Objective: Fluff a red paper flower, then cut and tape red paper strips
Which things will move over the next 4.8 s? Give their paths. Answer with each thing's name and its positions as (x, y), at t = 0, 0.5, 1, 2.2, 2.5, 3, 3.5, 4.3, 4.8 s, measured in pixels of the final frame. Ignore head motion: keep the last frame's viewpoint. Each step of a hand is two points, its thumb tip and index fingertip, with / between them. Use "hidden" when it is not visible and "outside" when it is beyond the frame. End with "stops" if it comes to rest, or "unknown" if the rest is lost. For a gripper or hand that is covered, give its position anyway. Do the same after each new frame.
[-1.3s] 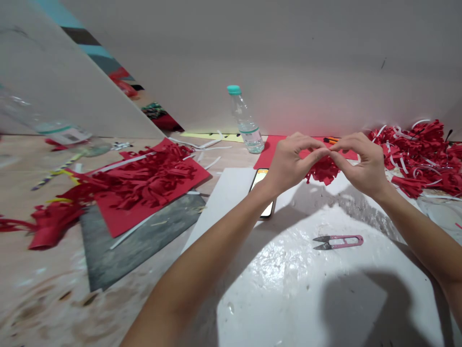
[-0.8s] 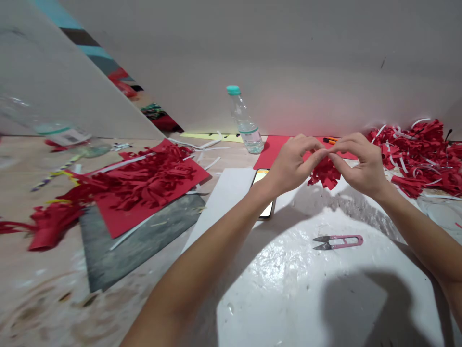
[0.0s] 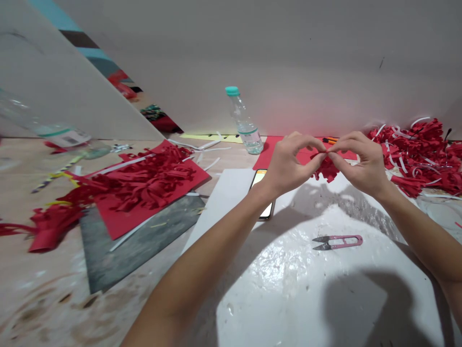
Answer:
red fringed paper flower: (327, 168) (325, 169) (327, 169) (327, 172) (328, 172) (328, 172) (328, 171) (326, 169) (322, 152)
left hand: (323, 154)/(324, 154) (322, 154)/(325, 158) (328, 156)/(326, 158) (326, 157)/(325, 158) (322, 158)/(325, 159) (323, 158)/(326, 158) (326, 157)/(327, 157) (323, 156)/(323, 155) (313, 144)/(305, 143)

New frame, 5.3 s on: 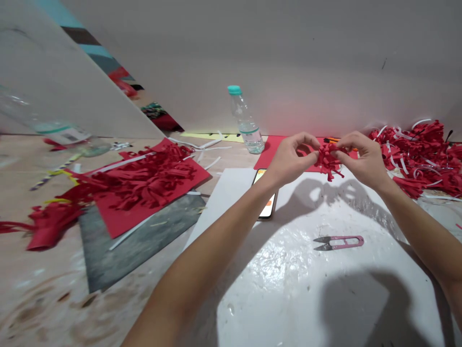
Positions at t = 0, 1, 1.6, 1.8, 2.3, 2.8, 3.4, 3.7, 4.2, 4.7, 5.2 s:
red fringed paper flower: (328, 159) (323, 166) (318, 183) (321, 184) (321, 184) (318, 181) (320, 186) (319, 188) (322, 193) stops
left hand: (319, 154)/(318, 149) (329, 175)/(329, 184) (320, 193)/(319, 197) (321, 192)/(320, 198) (322, 193)/(322, 197) (320, 191)/(319, 197) (325, 193)/(323, 200) (325, 194)/(322, 199) (329, 199)/(321, 206) (324, 196)/(319, 204) (329, 200)/(327, 204)
right hand: (335, 152)/(333, 151) (334, 170)/(333, 171) (325, 200)/(327, 199) (329, 186)/(330, 186) (329, 189)/(325, 187) (329, 191)/(328, 192) (327, 191)/(318, 184) (327, 190)/(320, 189) (329, 184)/(326, 188) (330, 186)/(327, 191) (327, 194)/(314, 189)

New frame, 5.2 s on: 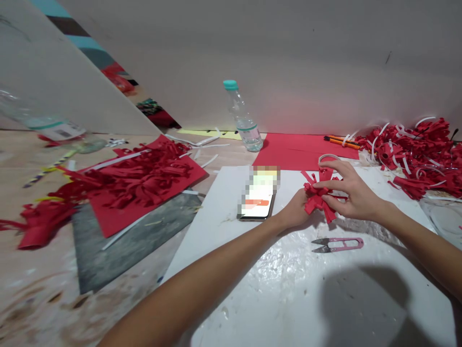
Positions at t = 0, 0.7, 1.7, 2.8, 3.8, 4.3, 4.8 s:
red fringed paper flower: (319, 194) (315, 186) (309, 176) (330, 181) (336, 180) (356, 160) hidden
left hand: (328, 201)/(326, 205) (324, 202)/(322, 200) (321, 183)/(321, 197) (329, 196)/(329, 194) (330, 196)/(329, 199) (337, 203)/(336, 192) (336, 215)/(339, 220)
right hand: (326, 194)/(313, 190) (323, 203)/(312, 196) (331, 180)/(330, 164) (321, 196)/(321, 199) (319, 188)/(311, 185) (357, 143)/(354, 144) unknown

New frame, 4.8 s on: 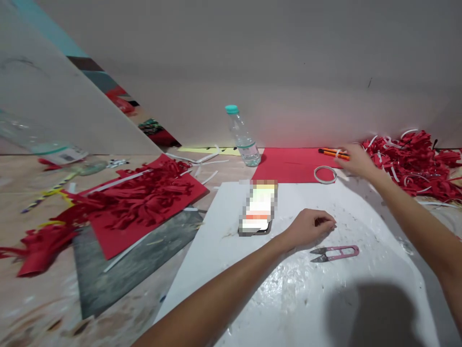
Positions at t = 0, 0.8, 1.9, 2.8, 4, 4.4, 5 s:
wide red paper strip: (302, 160) (300, 157) (304, 138) (338, 204) (345, 196) (335, 205) (335, 205)
white tape roll: (325, 174) (325, 174) (325, 174) hidden (311, 183) (307, 182) (318, 168)
pink thread snips: (335, 254) (335, 254) (335, 254) (335, 254) (344, 262) (356, 287) (321, 216)
left hand: (333, 225)/(336, 230) (332, 227)/(336, 230) (300, 152)/(294, 142) (303, 199)/(315, 206) (332, 276)/(330, 268) (340, 283)/(338, 285) (308, 185)/(300, 188)

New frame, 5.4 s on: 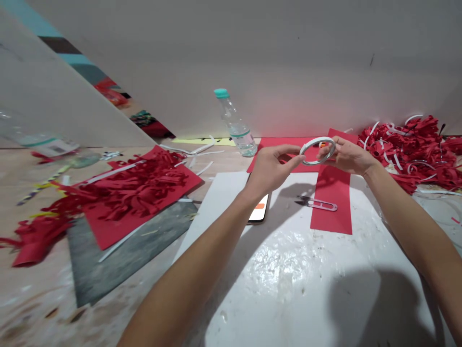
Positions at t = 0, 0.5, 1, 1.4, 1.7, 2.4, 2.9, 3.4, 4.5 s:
white tape roll: (318, 151) (317, 165) (320, 168) (324, 171) (329, 175) (281, 188) (330, 205) (292, 207) (372, 201)
left hand: (305, 156)/(305, 153) (313, 162)/(311, 159) (311, 163)/(311, 163) (308, 155)/(306, 154) (306, 147)/(300, 147) (267, 113)/(262, 119) (306, 160)/(307, 157) (311, 171)/(310, 177) (338, 146)/(336, 145)
right hand: (334, 146)/(331, 147) (319, 159)/(325, 168) (323, 161)/(327, 170) (333, 157)/(333, 175) (331, 157)/(327, 179) (323, 158)/(333, 181) (310, 161)/(307, 173) (315, 178)/(305, 185) (401, 129)/(389, 139)

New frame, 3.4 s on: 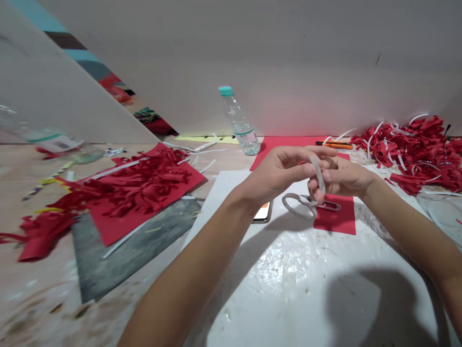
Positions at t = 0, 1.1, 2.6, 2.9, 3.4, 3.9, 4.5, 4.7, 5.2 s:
wide red paper strip: (336, 200) (339, 180) (322, 136) (320, 132) (305, 159) (311, 162) stops
white tape roll: (299, 205) (380, 202) (356, 193) (325, 211) (350, 195) (316, 188) (320, 192) (323, 197) (326, 191)
left hand: (320, 170)/(317, 176) (342, 146)/(340, 145) (328, 147)/(331, 115) (326, 150)/(328, 153) (314, 134)/(314, 144) (323, 141)/(325, 149) (317, 142)/(323, 160) (316, 142)/(324, 160) (316, 141)/(320, 159)
right hand: (323, 177)/(312, 184) (412, 128)/(399, 139) (368, 149)/(351, 142) (347, 163)/(335, 155) (337, 141)/(338, 149) (329, 140)/(333, 152) (321, 143)/(330, 157) stops

